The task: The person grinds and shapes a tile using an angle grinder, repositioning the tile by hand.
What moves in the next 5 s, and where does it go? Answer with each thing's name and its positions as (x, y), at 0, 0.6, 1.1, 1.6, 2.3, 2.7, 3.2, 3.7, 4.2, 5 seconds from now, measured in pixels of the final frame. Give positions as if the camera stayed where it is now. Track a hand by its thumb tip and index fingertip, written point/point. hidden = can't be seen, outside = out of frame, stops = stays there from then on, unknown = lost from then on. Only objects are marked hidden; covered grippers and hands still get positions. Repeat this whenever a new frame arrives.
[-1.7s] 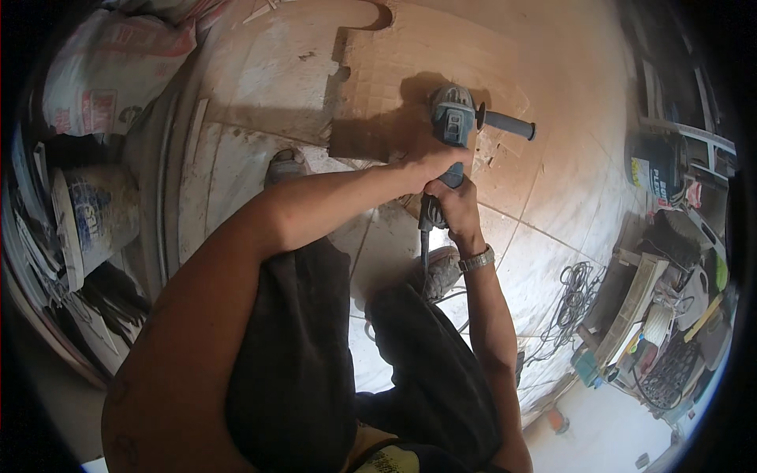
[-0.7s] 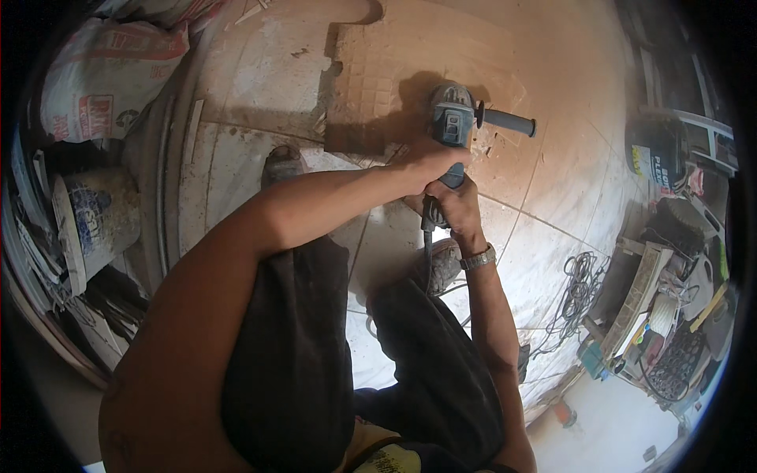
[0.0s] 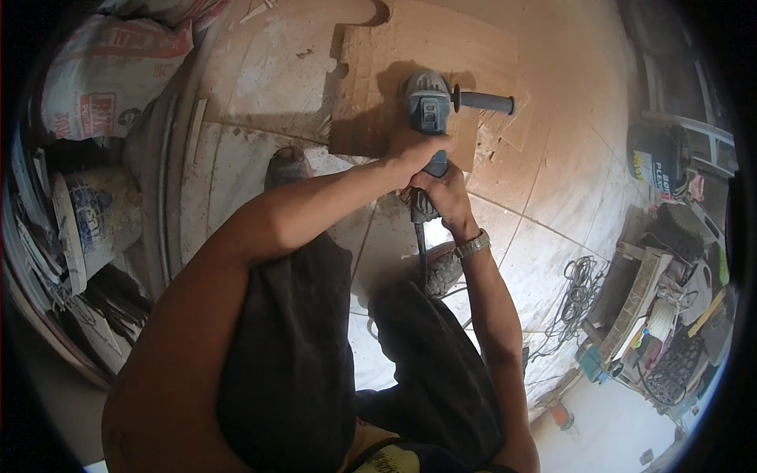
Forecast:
blue-grey angle grinder: (429, 125) (458, 136) (456, 132) (440, 120) (430, 116) (452, 124) (451, 136) (432, 139) (456, 146) (435, 149)
left hand: (450, 148)/(442, 149) (474, 162)/(465, 162) (474, 154)/(464, 156) (459, 140)/(450, 144) (455, 138)/(447, 137) (471, 147)/(461, 147) (471, 162)/(459, 162) (452, 161)/(443, 164) (471, 171)/(460, 172) (453, 170)/(443, 173)
right hand: (409, 178)/(412, 170) (432, 185)/(435, 181) (429, 179)/(431, 174) (416, 172)/(417, 164) (413, 170)/(417, 160) (429, 171)/(432, 166) (429, 187)/(431, 183) (413, 195)/(418, 183) (430, 196)/(434, 187) (413, 203)/(418, 191)

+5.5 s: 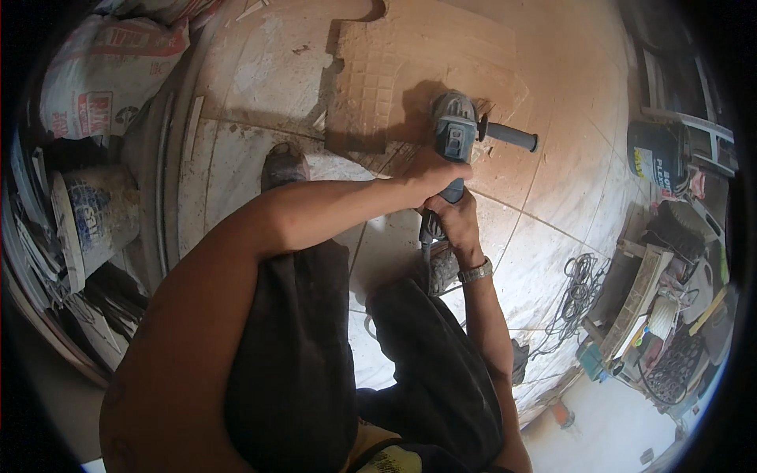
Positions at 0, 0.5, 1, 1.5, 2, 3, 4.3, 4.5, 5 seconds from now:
blue-grey angle grinder: (453, 149) (427, 150) (444, 149) (429, 151) (432, 154) (422, 153) (440, 139) (446, 140) (425, 128)
left hand: (466, 175)/(455, 179) (446, 171)/(436, 171) (462, 173)/(452, 175) (451, 172)/(441, 174) (455, 178)/(443, 177) (444, 175)/(434, 175) (456, 161)/(447, 164) (463, 164)/(453, 167) (446, 144)/(437, 149)
right hand: (425, 201)/(432, 189) (409, 205)/(414, 194) (422, 202)/(428, 190) (412, 204)/(417, 191) (414, 206)/(421, 194) (405, 209)/(410, 196) (415, 193)/(420, 183) (423, 191)/(427, 183) (410, 179)/(413, 173)

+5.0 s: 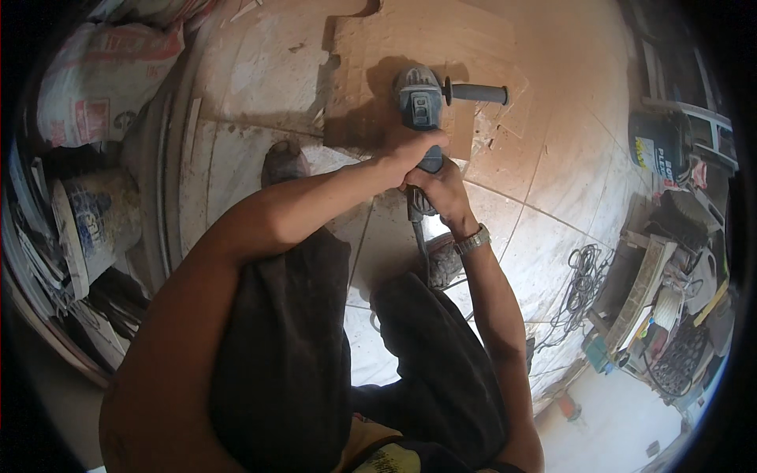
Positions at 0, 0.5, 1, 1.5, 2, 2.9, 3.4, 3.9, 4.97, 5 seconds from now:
blue-grey angle grinder: (422, 121) (443, 119) (426, 108) (432, 99) (453, 107) (434, 107) (451, 110) (427, 101) (441, 113) (444, 114)
left hand: (444, 136)/(435, 141) (463, 142)/(453, 144) (449, 127)/(441, 130) (457, 119)/(448, 123) (473, 132)/(465, 134) (456, 130)/(448, 133) (471, 133)/(463, 135) (450, 120)/(445, 124) (460, 135)/(451, 137) (463, 139)/(454, 141)
right hand: (408, 172)/(411, 166) (423, 171)/(426, 166) (411, 161)/(413, 154) (416, 153)/(418, 147) (429, 158)/(433, 153) (417, 158)/(418, 152) (427, 161)/(431, 155) (409, 158)/(411, 149) (419, 163)/(421, 158) (421, 164)/(423, 158)

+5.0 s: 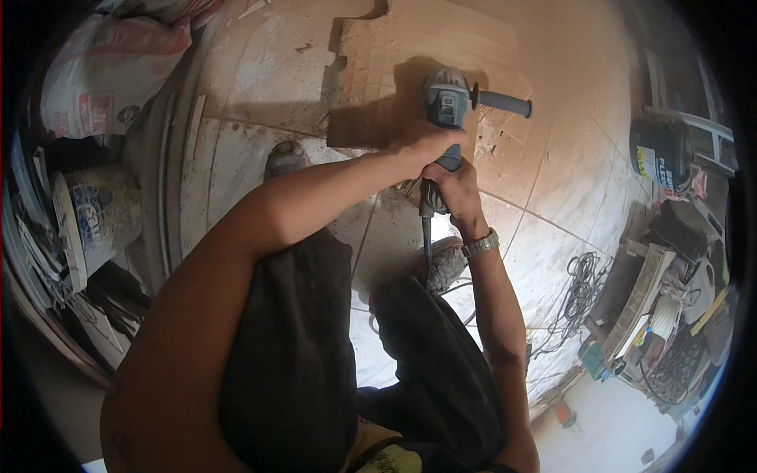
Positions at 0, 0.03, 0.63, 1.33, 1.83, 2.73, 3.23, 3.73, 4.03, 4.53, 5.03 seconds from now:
blue-grey angle grinder: (446, 118) (450, 119) (443, 126) (449, 137) (445, 139) (426, 148) (424, 157) (424, 169) (437, 171) (428, 157) (430, 119)
left hand: (465, 141)/(455, 143) (468, 145)/(458, 146) (464, 150)/(455, 152) (466, 162)/(455, 166) (465, 164)/(454, 166) (447, 167)/(438, 169) (446, 175)/(437, 169) (445, 189)/(434, 183) (457, 193)/(445, 190) (451, 177)/(441, 174) (452, 137)/(444, 139)
right hand: (423, 168)/(425, 162) (426, 169)/(427, 163) (421, 178)/(423, 175) (425, 187)/(426, 181) (422, 188)/(425, 182) (409, 202)/(414, 191) (406, 212)/(413, 197) (407, 226)/(414, 210) (416, 225)/(425, 210) (414, 215)/(421, 198) (417, 175)/(420, 165)

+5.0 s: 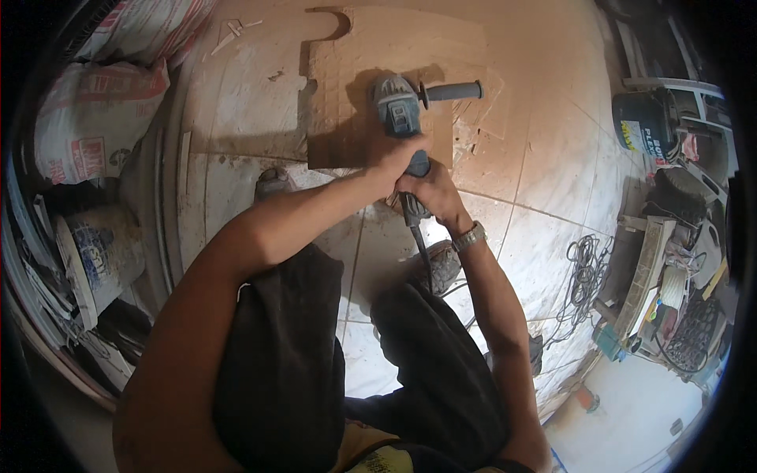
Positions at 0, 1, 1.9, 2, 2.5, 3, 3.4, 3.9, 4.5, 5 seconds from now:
blue-grey angle grinder: (403, 128) (405, 175) (454, 158) (458, 161) (527, 215) (532, 228) (529, 229) (529, 225) (526, 222) (500, 198)
brown tile with notched cutouts: (378, 103) (378, 103) (378, 103) (378, 103) (383, 101) (394, 112) (391, 121) (365, 88) (385, 137) (394, 138)
left hand: (427, 143)/(421, 146) (432, 191)/(423, 192) (457, 160)/(452, 171) (458, 168)/(454, 176) (333, 52)/(330, 50) (322, 92)/(314, 87) (351, 52)/(340, 64) (281, 76)/(292, 87) (373, 202)/(378, 215) (385, 135)/(385, 122)
right hand: (398, 185)/(401, 174) (405, 235)/(407, 214) (426, 204)/(430, 191) (427, 207)/(432, 195) (500, 235)/(494, 234) (506, 243)/(503, 241) (504, 245)/(501, 244) (503, 242)/(499, 241) (500, 239)/(497, 238) (473, 232)/(470, 226)

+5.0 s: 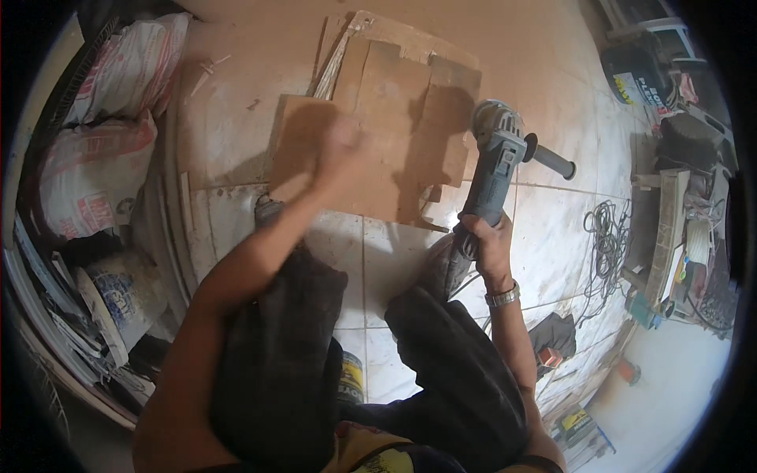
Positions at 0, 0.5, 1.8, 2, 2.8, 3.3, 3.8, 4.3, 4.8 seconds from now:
blue-grey angle grinder: (492, 177) (493, 172) (436, 151) (429, 149) (426, 152) (427, 151) (418, 148) (423, 148) (444, 149)
left hand: (365, 138)/(363, 125) (294, 133)/(294, 141) (463, 173)/(453, 174) (452, 169)/(444, 168) (446, 172)/(441, 170) (451, 174)/(446, 171) (438, 170)/(432, 166) (444, 171)/(435, 171) (461, 174)/(453, 171)
right hand: (471, 218)/(468, 213) (470, 211)/(468, 209) (422, 206)/(425, 191) (416, 203)/(420, 189) (412, 208)/(416, 193) (415, 204)/(421, 188) (406, 204)/(414, 187) (407, 203)/(414, 187) (424, 199)/(429, 187)

